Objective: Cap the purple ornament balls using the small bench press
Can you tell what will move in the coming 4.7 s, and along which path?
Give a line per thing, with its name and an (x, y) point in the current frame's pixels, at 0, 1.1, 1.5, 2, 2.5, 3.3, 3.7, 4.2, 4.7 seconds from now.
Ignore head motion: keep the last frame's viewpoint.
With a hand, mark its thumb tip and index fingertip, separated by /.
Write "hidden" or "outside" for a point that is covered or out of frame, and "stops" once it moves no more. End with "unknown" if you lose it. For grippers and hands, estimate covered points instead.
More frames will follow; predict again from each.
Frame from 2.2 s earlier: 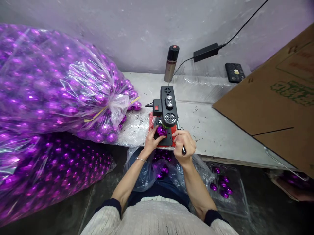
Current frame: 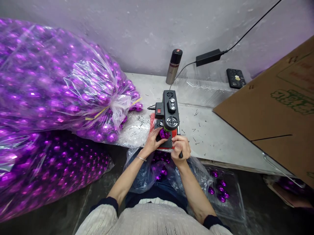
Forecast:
purple ornament ball: (138, 107) (138, 107) (137, 108) (141, 113) (159, 134) (162, 133) stops
black-handled press lever: (181, 154) (190, 147) (185, 151) (185, 152) (187, 152) (187, 152) (186, 152) (181, 154) (180, 154)
left hand: (167, 140)/(163, 128) (166, 144)/(161, 132) (146, 118)/(139, 111) (145, 116)/(141, 109) (157, 130)/(157, 129) (166, 137)/(160, 127) (169, 139)/(164, 128) stops
right hand: (178, 144)/(172, 146) (184, 135)/(177, 142) (181, 139)/(176, 147) (181, 139)/(175, 147) (182, 138)/(175, 144) (181, 139)/(175, 143) (182, 139)/(175, 144) (178, 144)/(173, 146) (178, 145)/(172, 146)

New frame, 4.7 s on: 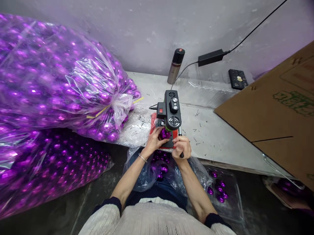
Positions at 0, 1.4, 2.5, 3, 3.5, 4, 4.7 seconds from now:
right hand: (179, 145)/(173, 146) (182, 140)/(177, 147) (183, 139)/(177, 146) (182, 139)/(176, 145) (181, 140)/(176, 145) (179, 145)/(173, 146) (183, 140)/(176, 145)

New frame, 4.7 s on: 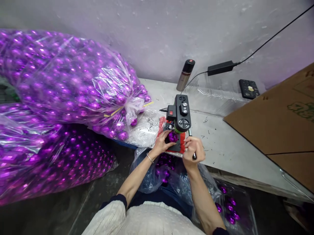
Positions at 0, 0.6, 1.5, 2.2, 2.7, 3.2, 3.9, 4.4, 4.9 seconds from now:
purple ornament ball: (133, 122) (145, 125) (164, 130) (173, 136) stops
black-handled press lever: (194, 155) (195, 154) (200, 151) (198, 153) (190, 156) (189, 157) (189, 156) (193, 156) (188, 156)
left hand: (176, 143)/(173, 131) (136, 124)/(137, 116) (163, 127)/(161, 123) (175, 142)/(170, 131) stops
right hand: (191, 143)/(184, 147) (191, 141)/(185, 148) (194, 136)/(188, 146) (193, 139)/(186, 145) (187, 146)/(181, 148) (187, 148)/(181, 149) (187, 147)/(181, 149) (190, 143)/(183, 149) (186, 147)/(180, 149)

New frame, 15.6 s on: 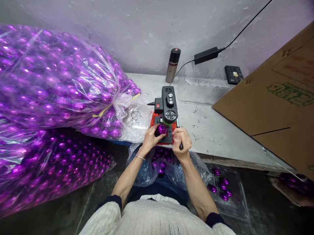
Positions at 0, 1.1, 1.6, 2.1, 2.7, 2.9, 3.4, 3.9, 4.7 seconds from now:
black-handled press lever: (181, 146) (181, 146) (182, 146) (188, 138) (188, 141) (186, 143) (180, 147) (175, 148) (184, 146)
left hand: (165, 134)/(161, 124) (164, 133)/(160, 123) (162, 134)/(157, 124) (162, 132)/(158, 125) (168, 136)/(163, 125) (168, 136)/(163, 124) (168, 136)/(163, 125) (167, 136)/(163, 125) (149, 139)/(147, 127)
right hand: (176, 135)/(172, 141) (177, 135)/(173, 141) (178, 134)/(173, 140) (181, 125)/(176, 134) (180, 127)/(176, 135) (179, 131)/(174, 137) (176, 138)/(172, 141) (175, 140)/(171, 142) (180, 134)/(174, 142)

